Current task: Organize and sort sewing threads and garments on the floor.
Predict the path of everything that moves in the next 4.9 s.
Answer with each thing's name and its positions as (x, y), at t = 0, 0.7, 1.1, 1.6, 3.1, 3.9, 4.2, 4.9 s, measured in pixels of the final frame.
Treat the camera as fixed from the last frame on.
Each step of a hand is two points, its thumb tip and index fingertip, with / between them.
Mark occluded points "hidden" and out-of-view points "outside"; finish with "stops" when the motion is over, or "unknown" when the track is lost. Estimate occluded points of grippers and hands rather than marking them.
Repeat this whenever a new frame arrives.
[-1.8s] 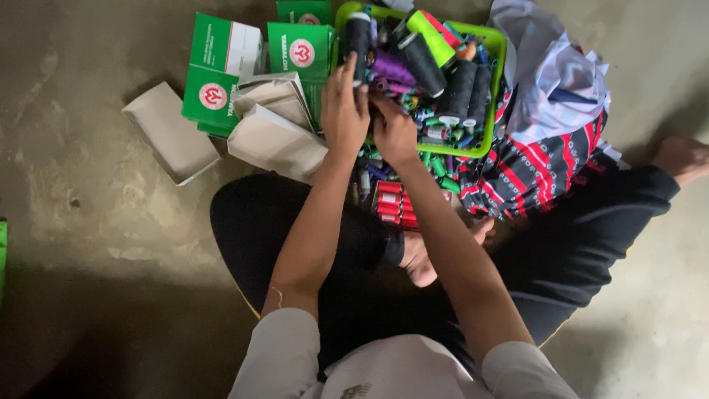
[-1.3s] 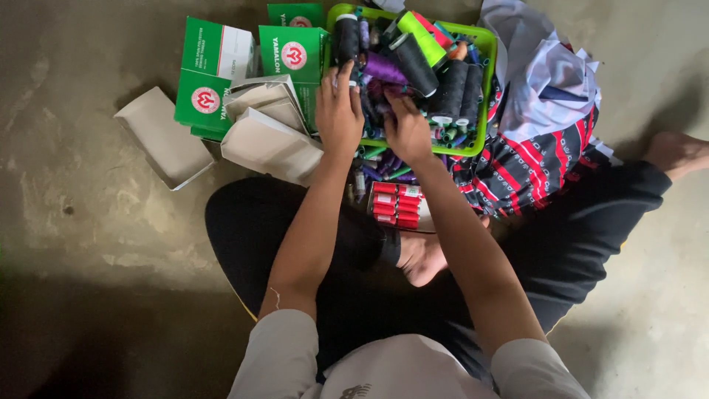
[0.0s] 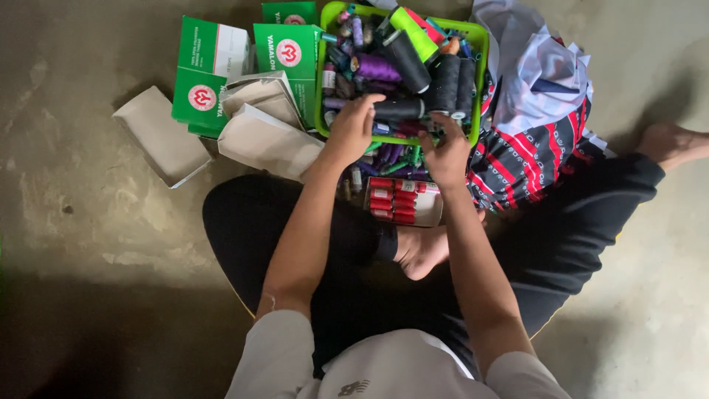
large purple thread spool: (378, 69) (374, 68) (372, 64) (387, 74) (388, 90) (390, 93) (388, 93) (390, 87)
left hand: (370, 110)/(384, 97) (332, 94)/(332, 80) (341, 90)/(338, 81) (339, 97)/(338, 76) (356, 100)/(337, 82) (369, 97)/(356, 62) (357, 114)/(346, 85) (343, 96)/(344, 83)
right hand: (425, 134)/(433, 118) (385, 119)/(384, 98) (365, 94)/(361, 72) (361, 105)/(359, 94) (386, 99)/(377, 89) (387, 97)/(378, 88) (385, 98)/(377, 90) (389, 127)/(384, 120)

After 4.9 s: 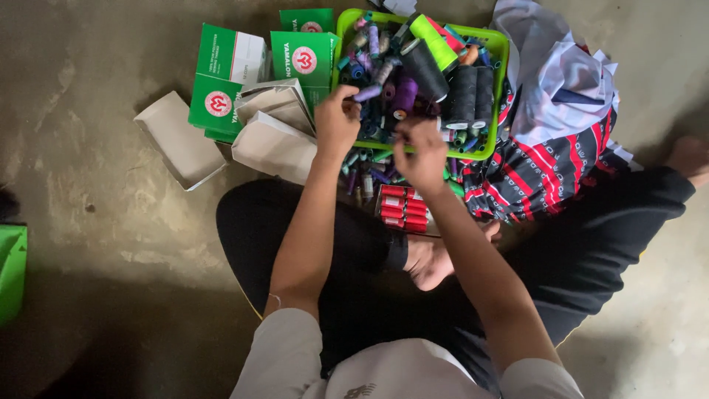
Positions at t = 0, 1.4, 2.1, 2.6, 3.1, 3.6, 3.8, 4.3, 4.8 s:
stack of empty cardboard trays: (275, 127) (275, 127) (275, 127) (288, 130) (289, 132) (303, 132) (276, 114) (271, 61) (276, 74)
left hand: (356, 105)/(357, 92) (366, 123)/(367, 108) (323, 170)/(321, 171) (294, 137)/(259, 123) (267, 142)/(233, 131) (283, 157)/(269, 153) (265, 142)/(246, 134) (251, 87)/(232, 71) (328, 146)/(296, 138)
right hand: (402, 138)/(397, 131) (399, 189)/(390, 172) (463, 222)/(462, 210) (425, 222)/(419, 213) (435, 223)/(427, 214) (433, 222)/(432, 218) (433, 222)/(428, 216) (437, 222)/(433, 211) (449, 210)/(448, 205)

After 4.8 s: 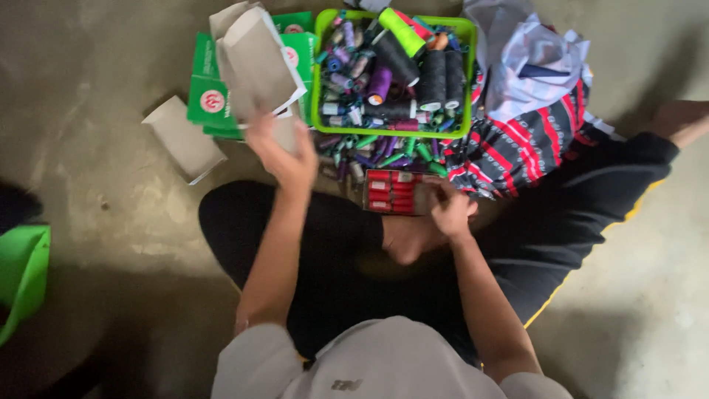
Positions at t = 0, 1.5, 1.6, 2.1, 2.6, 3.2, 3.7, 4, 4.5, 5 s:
black and red patterned fabric: (518, 146) (532, 142) (534, 143) (540, 138) (528, 145) (528, 145) (528, 145) (528, 145) (528, 145) (550, 133)
left hand: (301, 121)/(271, 114) (382, 178)/(384, 175) (382, 176)/(385, 173) (382, 176)/(383, 172) (368, 182)/(358, 190) (346, 169)/(336, 178) (348, 178)/(339, 187) (370, 183)/(358, 188) (456, 149)/(458, 140) (535, 101)/(543, 59)
right hand: (426, 186)/(426, 182) (465, 163)/(467, 157) (468, 168)/(474, 157) (512, 156)/(514, 154) (442, 187)/(448, 186) (437, 190)/(439, 187) (435, 193)/(432, 182) (488, 165)/(489, 162) (526, 186)/(528, 180) (530, 179)/(528, 176)

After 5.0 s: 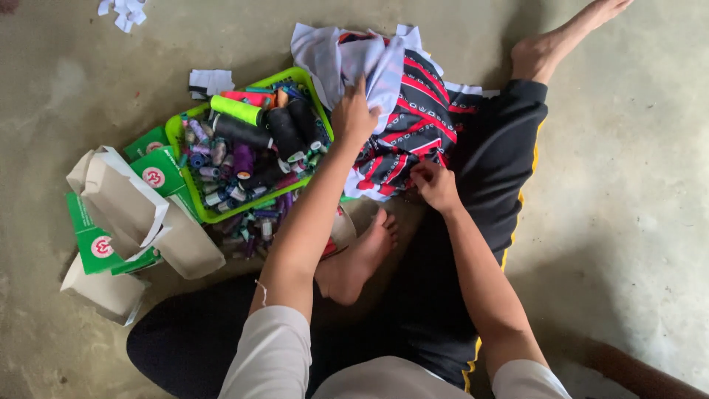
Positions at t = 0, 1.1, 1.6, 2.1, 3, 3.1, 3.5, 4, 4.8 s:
navy and orange striped fabric with white backing: (352, 69) (352, 155) (367, 283) (344, 279) (330, 307) (350, 299) (401, 338) (337, 372) (331, 343)
black and red patterned fabric: (408, 127) (392, 128) (329, 233) stops
left hand: (379, 108)/(362, 73) (416, 238)/(420, 231) (312, 267)/(342, 261) (179, 327)/(210, 325) (104, 381)/(160, 311) (229, 357)/(217, 321) (235, 379)/(239, 381) (282, 345)/(294, 336) (228, 342)/(239, 331)
right hand: (414, 174)/(412, 172) (378, 151)/(359, 174) (384, 323)/(357, 288) (417, 311)/(410, 275) (461, 315)/(449, 249) (476, 312)/(458, 248) (501, 317)/(486, 270) outside/(324, 359) (403, 275)/(399, 294)

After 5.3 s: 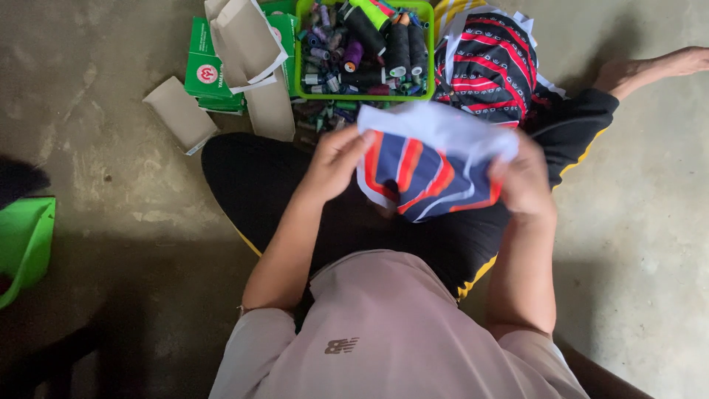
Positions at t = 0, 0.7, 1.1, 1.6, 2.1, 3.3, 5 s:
navy and orange striped fabric with white backing: (434, 161) (517, 138) (518, 127) (486, 127) (361, 180) (398, 194) (498, 205)
left hand: (379, 135)/(392, 131) (412, 210)/(422, 192) (358, 164)/(368, 159) (365, 161)/(355, 136) (352, 164)/(356, 178) (261, 157)/(235, 174) (335, 199)/(338, 181)
right hand: (491, 162)/(484, 145) (593, 117)/(583, 71) (699, 69)/(669, 48) (571, 86)/(546, 72) (399, 198)/(372, 141) (510, 209)/(514, 150) unknown

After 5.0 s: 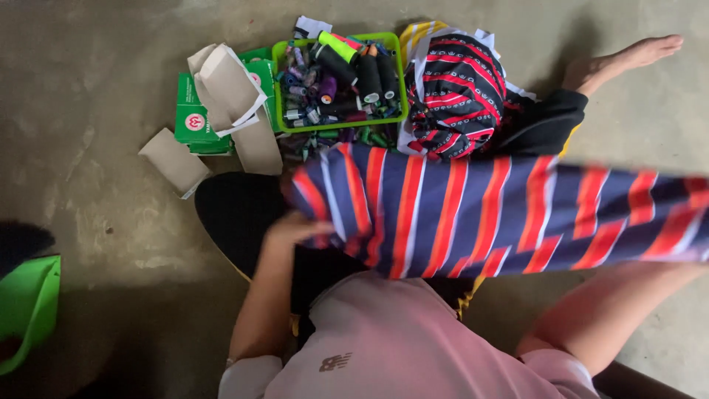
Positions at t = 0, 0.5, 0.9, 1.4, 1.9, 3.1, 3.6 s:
navy and orange striped fabric with white backing: (482, 216) (453, 243) (449, 123) (423, 111) (421, 113) (410, 201) (430, 211)
black and red patterned fabric: (458, 94) (458, 94) (474, 116) (485, 132) (486, 127) (454, 102) (453, 98)
left hand: (325, 229)/(327, 212) (373, 254)/(379, 234) (370, 121)/(370, 134) (367, 164)/(369, 164) (380, 171)/(377, 168) (301, 191)/(308, 190) (359, 214)/(360, 218)

